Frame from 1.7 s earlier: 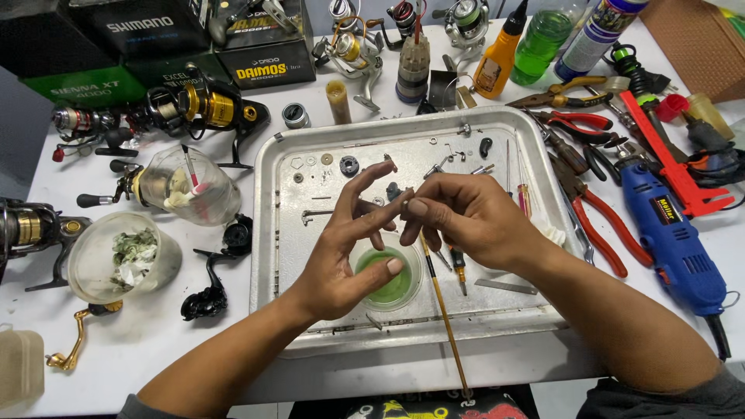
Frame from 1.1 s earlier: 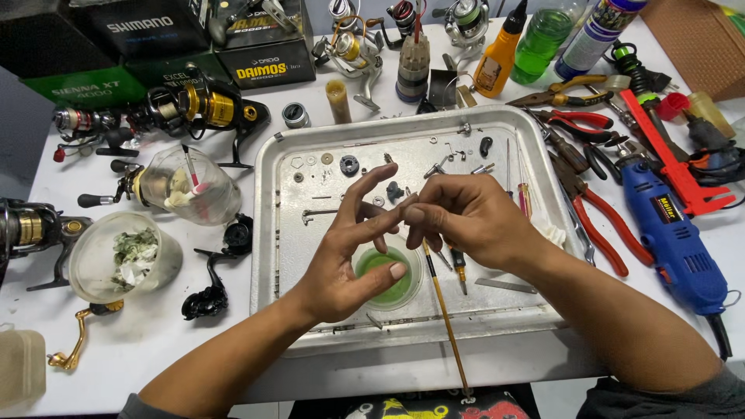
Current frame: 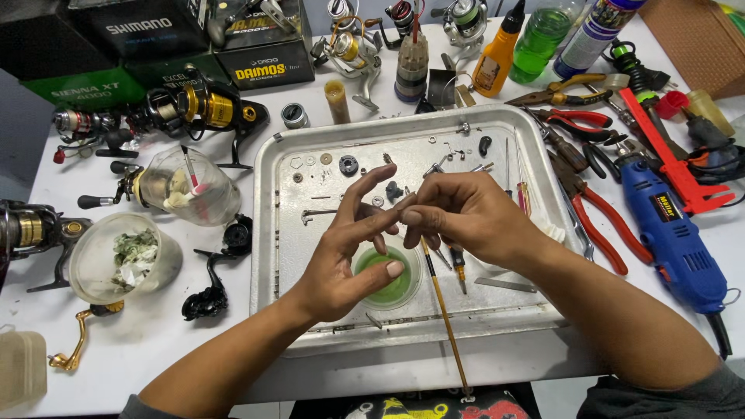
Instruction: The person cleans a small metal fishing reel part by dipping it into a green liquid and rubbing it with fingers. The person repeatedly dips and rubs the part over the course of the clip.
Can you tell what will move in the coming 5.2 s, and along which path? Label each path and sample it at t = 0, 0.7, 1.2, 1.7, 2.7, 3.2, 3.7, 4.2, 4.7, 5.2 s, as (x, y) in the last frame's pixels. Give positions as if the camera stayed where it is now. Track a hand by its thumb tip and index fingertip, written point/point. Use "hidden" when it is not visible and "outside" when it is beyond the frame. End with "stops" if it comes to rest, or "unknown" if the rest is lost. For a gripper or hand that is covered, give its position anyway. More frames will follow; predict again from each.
small metal reel bearing: (404, 212) (405, 212) (405, 214) (395, 222) (399, 235) (393, 227) (387, 237) (384, 244) stops
left hand: (401, 270)/(409, 197) (404, 272)/(410, 199) (402, 260)/(405, 198) (397, 234)/(393, 202) (402, 245)/(400, 210) (371, 229)/(373, 178) (357, 239)/(360, 190) (351, 251)/(357, 214) (353, 254)/(360, 218) (355, 254)/(362, 220)
right hand: (402, 215)/(410, 224) (403, 208)/(409, 227) (408, 207)/(409, 228) (397, 212)/(394, 235) (395, 224)/(397, 231) (391, 230)/(397, 235) (383, 244)/(387, 243) (387, 247)/(397, 250) (380, 247)/(384, 249) (381, 247)/(389, 253)

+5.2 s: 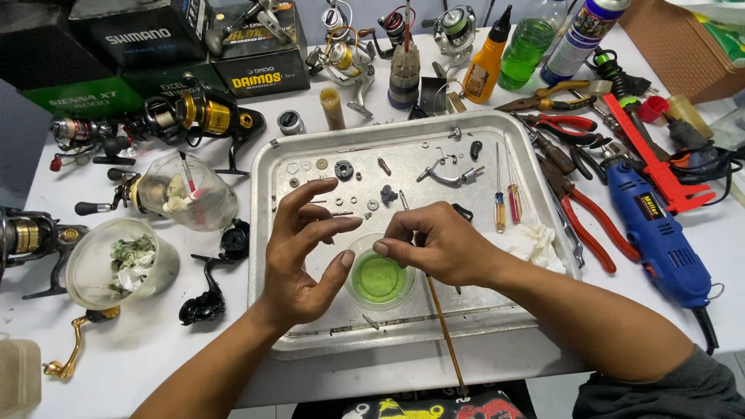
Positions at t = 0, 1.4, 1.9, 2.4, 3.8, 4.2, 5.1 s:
left hand: (351, 254)/(358, 220) (358, 260)/(368, 229) (359, 261)/(372, 232) (361, 258)/(373, 232) (363, 259)/(374, 232) (381, 254)/(380, 240) (374, 254)/(370, 225)
right hand: (376, 248)/(384, 253) (378, 248)/(384, 248) (378, 247)/(387, 251) (378, 243)/(377, 246) (375, 256)/(387, 252) (369, 253)/(379, 257) (377, 243)/(375, 240)

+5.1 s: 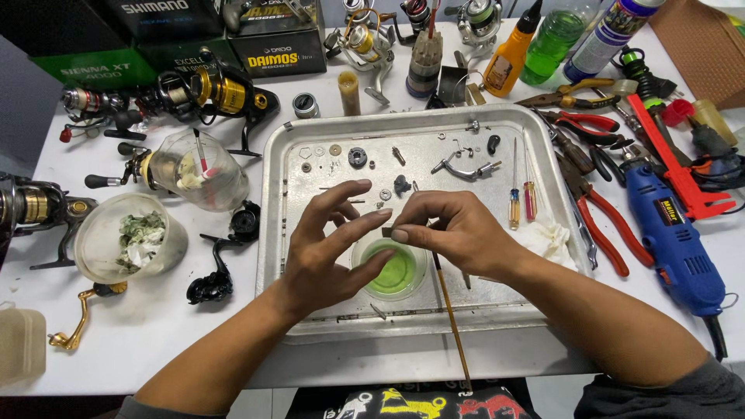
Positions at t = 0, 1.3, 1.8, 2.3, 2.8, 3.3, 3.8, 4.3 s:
left hand: (389, 243)/(390, 214) (382, 257)/(385, 215) stops

